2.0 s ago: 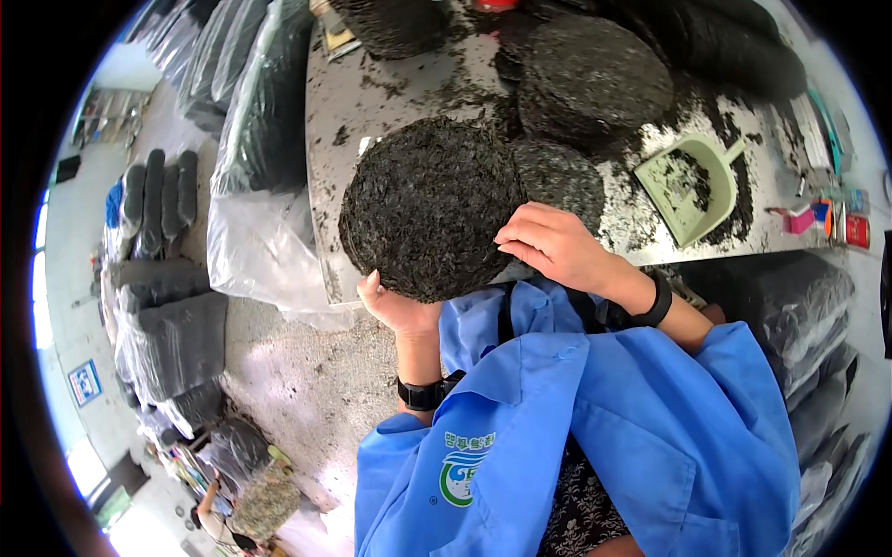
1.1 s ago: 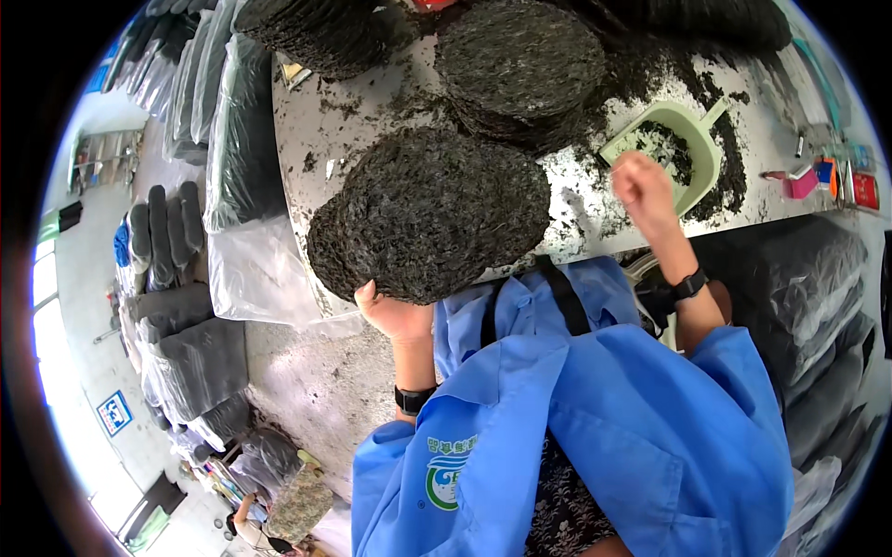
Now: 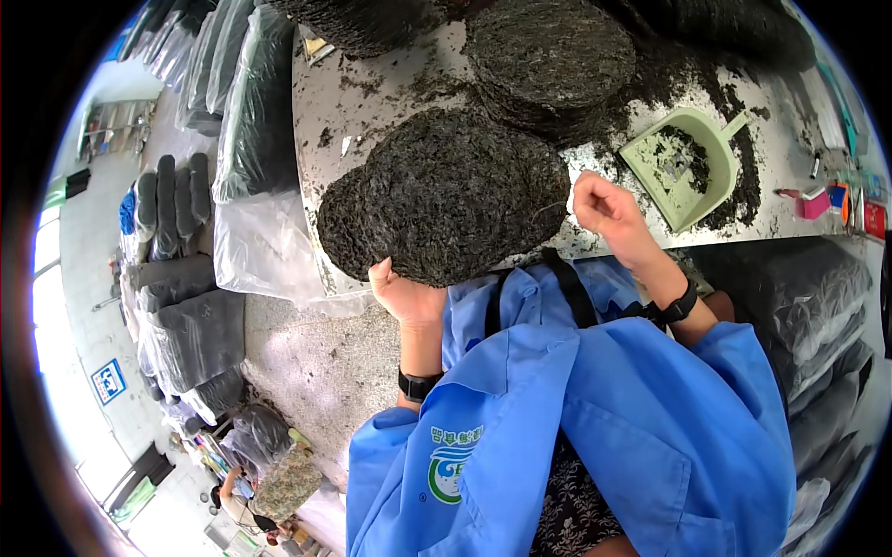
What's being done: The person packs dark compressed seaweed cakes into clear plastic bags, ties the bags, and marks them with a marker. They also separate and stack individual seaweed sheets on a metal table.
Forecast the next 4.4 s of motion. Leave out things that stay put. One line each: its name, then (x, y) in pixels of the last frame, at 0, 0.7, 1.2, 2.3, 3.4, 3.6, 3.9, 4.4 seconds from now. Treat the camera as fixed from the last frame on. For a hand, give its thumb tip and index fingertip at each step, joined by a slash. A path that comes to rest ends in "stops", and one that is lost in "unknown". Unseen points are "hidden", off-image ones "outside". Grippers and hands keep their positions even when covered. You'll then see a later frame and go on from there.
round dark seaweed cake: (446, 198) (444, 200) (472, 148) (288, 260) hidden hidden hidden hidden
round dark seaweed cake: hidden hidden hidden hidden (444, 205) (452, 203) (452, 205) (473, 199)
left hand: (385, 259)/(394, 215) (398, 264)/(405, 212) (418, 263)/(408, 219) (281, 328)/(279, 294) (382, 262)/(395, 220) (388, 260)/(402, 219) (387, 267)/(398, 227) (413, 266)/(425, 216)
right hand: (574, 211)/(581, 211) (590, 194)/(588, 173) (503, 206)/(516, 170) (405, 185)/(419, 146) (518, 206)/(521, 203) (562, 184)/(561, 187) (688, 160)/(694, 155) (557, 215)/(570, 213)

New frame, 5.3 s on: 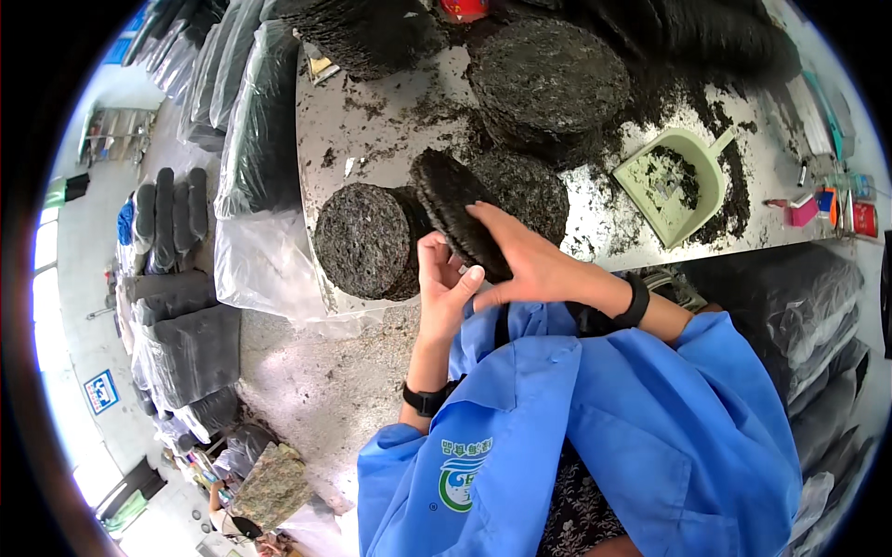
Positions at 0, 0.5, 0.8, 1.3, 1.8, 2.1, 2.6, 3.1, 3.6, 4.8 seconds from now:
round dark seaweed cake: (461, 213) (553, 128) (518, 191) (444, 240) (301, 251) (333, 250) (357, 244) (355, 244) (369, 245) (358, 247)
round dark seaweed cake: (452, 220) (432, 225) (381, 211) (331, 233) (294, 252) (329, 254) (353, 250) (347, 252) (363, 252) (349, 254)
left hand: (478, 267)/(445, 233) (394, 290)/(385, 257) (404, 284)/(386, 251) (408, 274)/(371, 245) (298, 295)/(292, 267) (322, 290)/(326, 262) (340, 285)/(338, 259) (337, 285)/(335, 264) (349, 281)/(343, 256) (339, 281)/(342, 270)
right hand: (479, 310)/(478, 208) (617, 148)/(631, 122) (582, 174)/(598, 130) (525, 212)/(514, 193) (498, 247)/(493, 230) (383, 228)/(380, 217) (399, 210)/(400, 209) (402, 198)/(406, 200) (403, 212)/(409, 207) (410, 196)/(413, 199)

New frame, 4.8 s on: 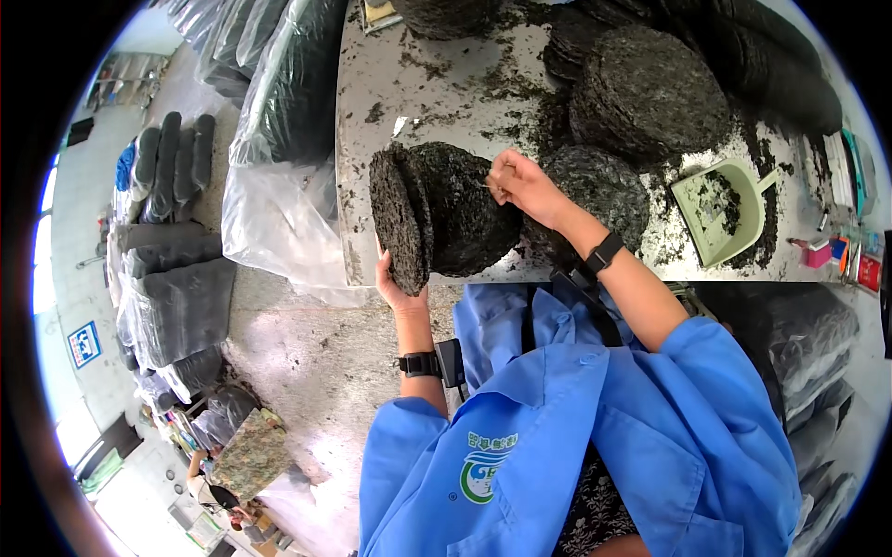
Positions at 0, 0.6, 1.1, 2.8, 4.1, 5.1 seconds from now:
round dark seaweed cake: (396, 221) (422, 206) (410, 207) (410, 207) (410, 207) hidden
round dark seaweed cake: (588, 205) (588, 205) (583, 213) (682, 220) (533, 205) hidden
round dark seaweed cake: hidden hidden hidden (538, 237) hidden (433, 208)
pale green plastic dustpan: (721, 210) (721, 210) (712, 206) (755, 212) stops
left hand: (385, 251)/(390, 239) (407, 233)/(376, 211) (562, 215)/(504, 179) (475, 270)/(500, 234) (466, 228)/(433, 207) (608, 264)/(609, 232)
right hand: (492, 170)/(495, 174) (750, 212)/(747, 210) (736, 232)/(750, 238) (741, 248)/(757, 231) (623, 221)/(619, 192) (630, 293)/(631, 251)

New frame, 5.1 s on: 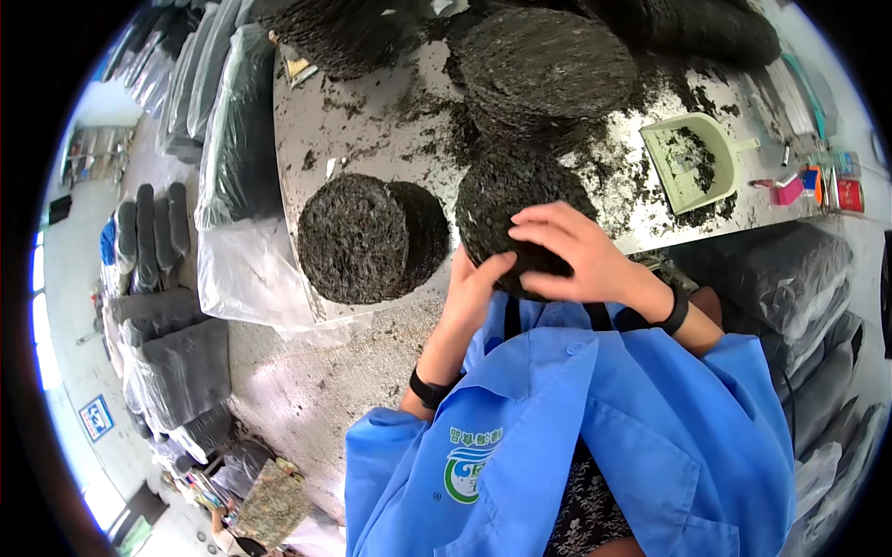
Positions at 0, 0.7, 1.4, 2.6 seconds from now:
round dark seaweed cake: (525, 223) (541, 228) (513, 228) (579, 175)
left hand: (509, 253)/(506, 222) (530, 264)/(514, 225) (481, 262)/(461, 233) (439, 288)/(425, 259)
right hand: (530, 276)/(519, 233) (565, 202)/(559, 207) (702, 199)/(711, 192) (646, 171)/(638, 155)

